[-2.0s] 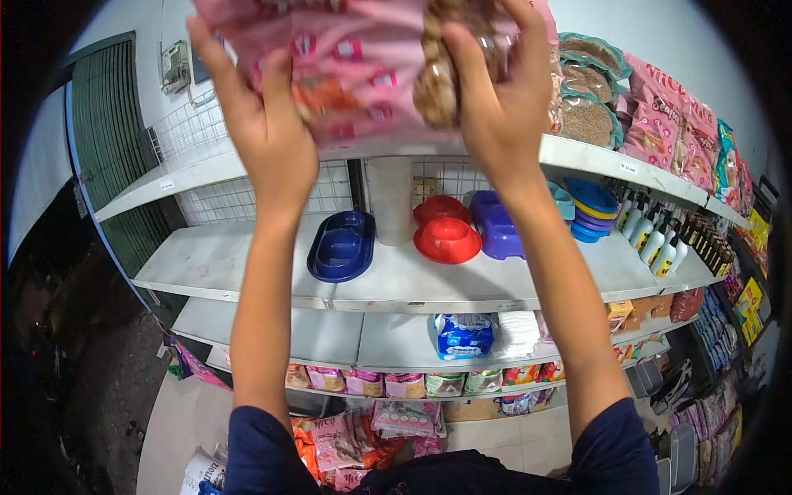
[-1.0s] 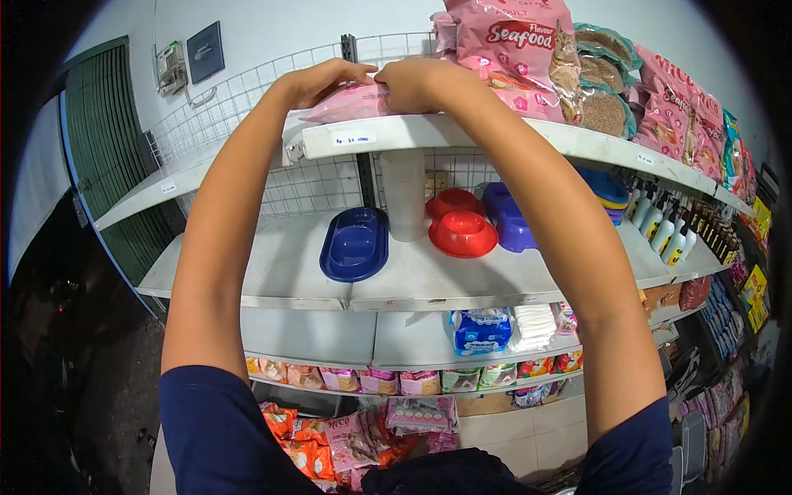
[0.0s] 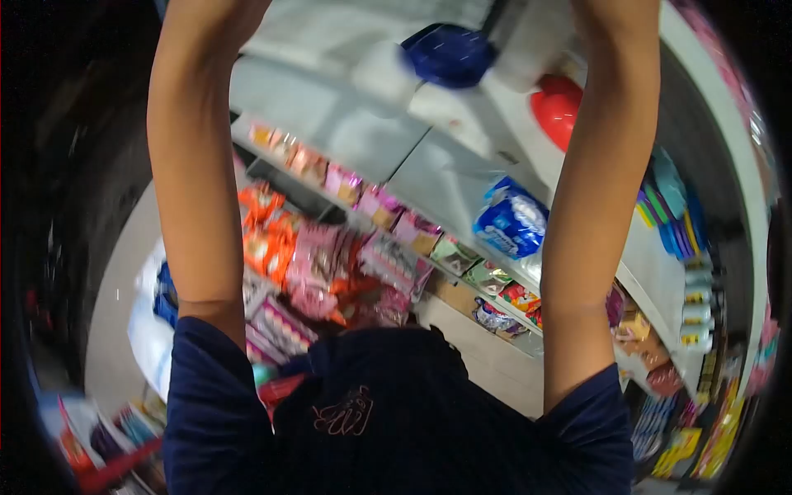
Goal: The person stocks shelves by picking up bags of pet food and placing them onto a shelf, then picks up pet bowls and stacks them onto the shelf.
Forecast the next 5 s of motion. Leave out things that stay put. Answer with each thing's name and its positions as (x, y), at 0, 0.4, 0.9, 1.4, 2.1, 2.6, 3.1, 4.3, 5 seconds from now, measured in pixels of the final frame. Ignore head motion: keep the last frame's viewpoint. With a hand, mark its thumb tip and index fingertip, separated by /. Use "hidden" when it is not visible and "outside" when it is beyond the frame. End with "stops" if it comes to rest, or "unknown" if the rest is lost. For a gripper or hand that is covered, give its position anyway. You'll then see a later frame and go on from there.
pink Nico cat food bag: hidden (379, 319) (379, 319) (378, 328) (364, 321) (327, 266) (408, 237) hidden hidden

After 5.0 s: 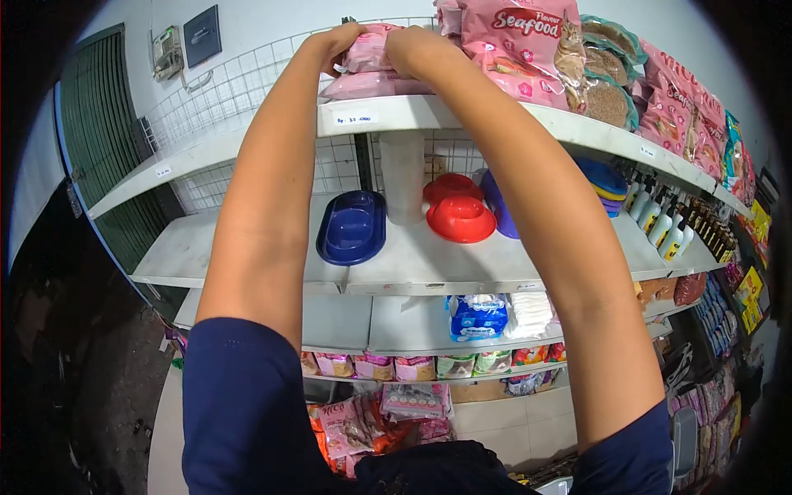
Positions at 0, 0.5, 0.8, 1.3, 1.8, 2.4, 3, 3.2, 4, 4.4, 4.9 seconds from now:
pink Nico cat food bag: hidden hidden hidden (435, 450) (435, 450) (436, 451) (434, 456) (425, 455) (409, 413) (420, 376) (422, 368)
left hand: (370, 29)/(364, 44) (418, 150)/(404, 108) (416, 325)/(389, 294) (379, 469)/(355, 466) (402, 477)/(394, 478) (444, 454)/(443, 456) (446, 464)/(446, 469) (441, 465)/(438, 472) (437, 444)/(412, 440) (416, 418)/(402, 400) (403, 417)/(391, 387)
right hand: (402, 66)/(401, 60) (483, 158)/(464, 131) (472, 287)/(458, 270) (390, 428)/(368, 429) (388, 455)/(382, 454) (445, 445)/(443, 437) (443, 445)/(442, 441) (440, 442)/(439, 436) (453, 409)/(436, 399) (454, 399)/(450, 379) (453, 407)/(457, 382)

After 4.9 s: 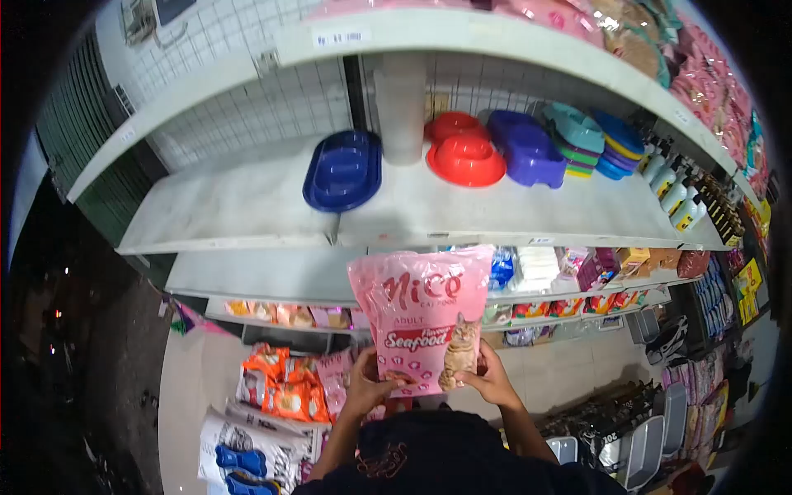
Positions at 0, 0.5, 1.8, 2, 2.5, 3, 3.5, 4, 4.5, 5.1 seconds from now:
pink Nico cat food bag: (422, 328) outside outside outside outside outside hidden hidden hidden hidden
left hand: (402, 382)/(388, 349) (351, 198)/(245, 86) outside outside outside outside (215, 195)/(209, 148) (292, 424)/(262, 405) (326, 464)/(311, 459) (445, 415)/(444, 416)
right hand: (456, 374)/(460, 344) (602, 182)/(649, 90) outside outside outside outside (337, 136)/(307, 91) (310, 348)/(281, 344) (326, 426)/(314, 428) (434, 389)/(440, 388)

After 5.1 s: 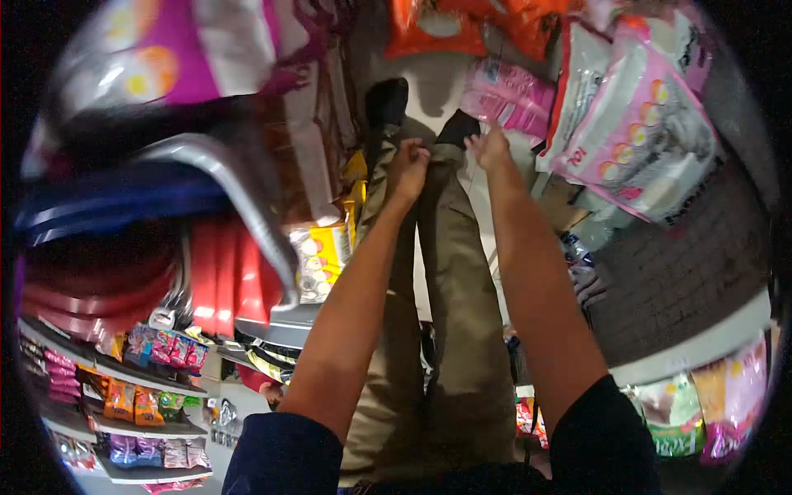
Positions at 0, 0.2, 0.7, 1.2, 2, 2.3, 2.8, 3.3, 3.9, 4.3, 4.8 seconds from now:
pink Nico cat food bag: (507, 97) (508, 97) (476, 221) hidden hidden hidden hidden hidden hidden hidden hidden
left hand: (424, 156)/(419, 145) (409, 163)/(405, 155) (420, 255)/(393, 203) unknown
right hand: (492, 115)/(487, 121) (502, 107)/(494, 107) (514, 256)/(501, 227) unknown

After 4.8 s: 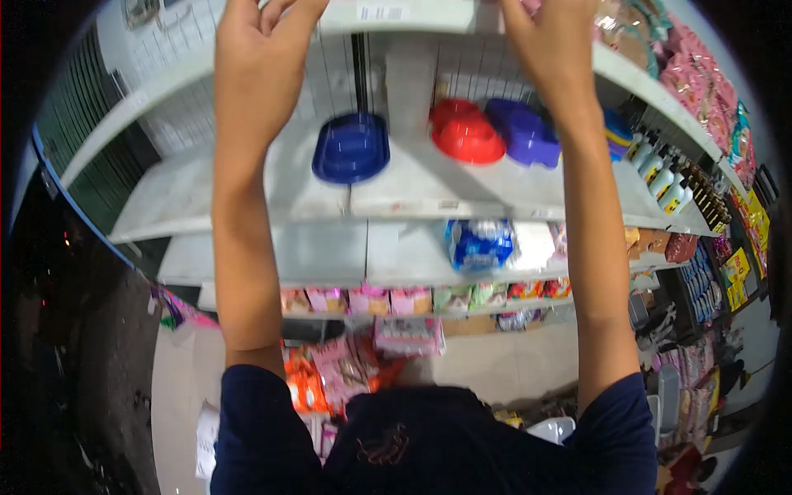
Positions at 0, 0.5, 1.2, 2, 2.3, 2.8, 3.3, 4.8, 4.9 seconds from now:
pink Nico cat food bag: (344, 365) (344, 365) (344, 365) (344, 365) (340, 369) (355, 367) (339, 364) (235, 187) (183, 113)
left hand: outside (326, 284)/(307, 258) (332, 428)/(308, 430) (357, 404)/(353, 405) (392, 399)/(390, 400) (364, 414)/(363, 414) (332, 378)/(321, 382) (192, 263)/(168, 225) (135, 179)/(111, 154)
right hand: outside (420, 240)/(406, 229) (337, 337)/(325, 345) (343, 372)/(347, 373) (344, 372)/(354, 371) (353, 354)/(354, 353) (348, 346)/(344, 349) (274, 233)/(296, 179) (217, 125)/(249, 59)

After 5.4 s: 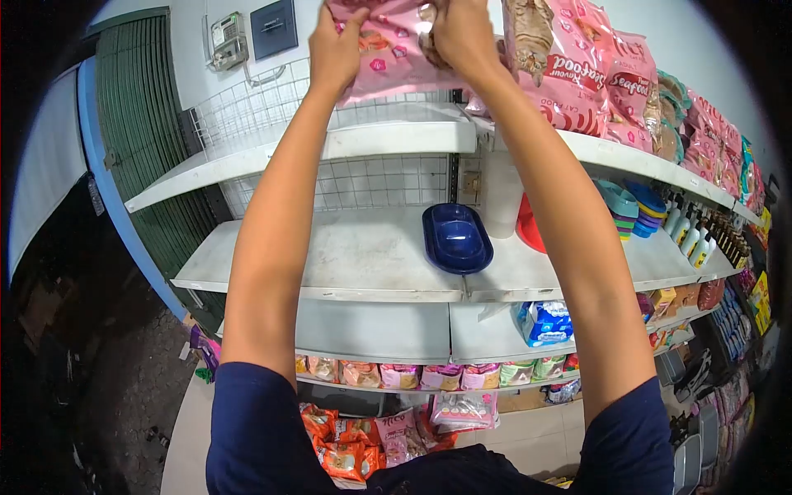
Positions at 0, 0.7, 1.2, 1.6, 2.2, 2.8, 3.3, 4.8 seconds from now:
pink Nico cat food bag: (394, 43) (402, 103) (398, 128) hidden hidden hidden hidden hidden
pink Nico cat food bag: (401, 437) (401, 437) (401, 437) (401, 437) (401, 437) (401, 437) (400, 437) (404, 420)
left hand: (366, 17)/(351, 8) (389, 112)/(397, 97) (376, 127)/(375, 90) (362, 351)/(355, 323) (401, 409)/(394, 399) (405, 424)/(397, 419) (409, 457)/(397, 456) (379, 425)/(376, 418)
right hand: (446, 5)/outside (425, 106)/(418, 94) (420, 105)/(412, 75) (447, 326)/(441, 308) (450, 377)/(443, 375) (440, 390)/(436, 392) (426, 441)/(427, 441) (423, 405)/(421, 393)

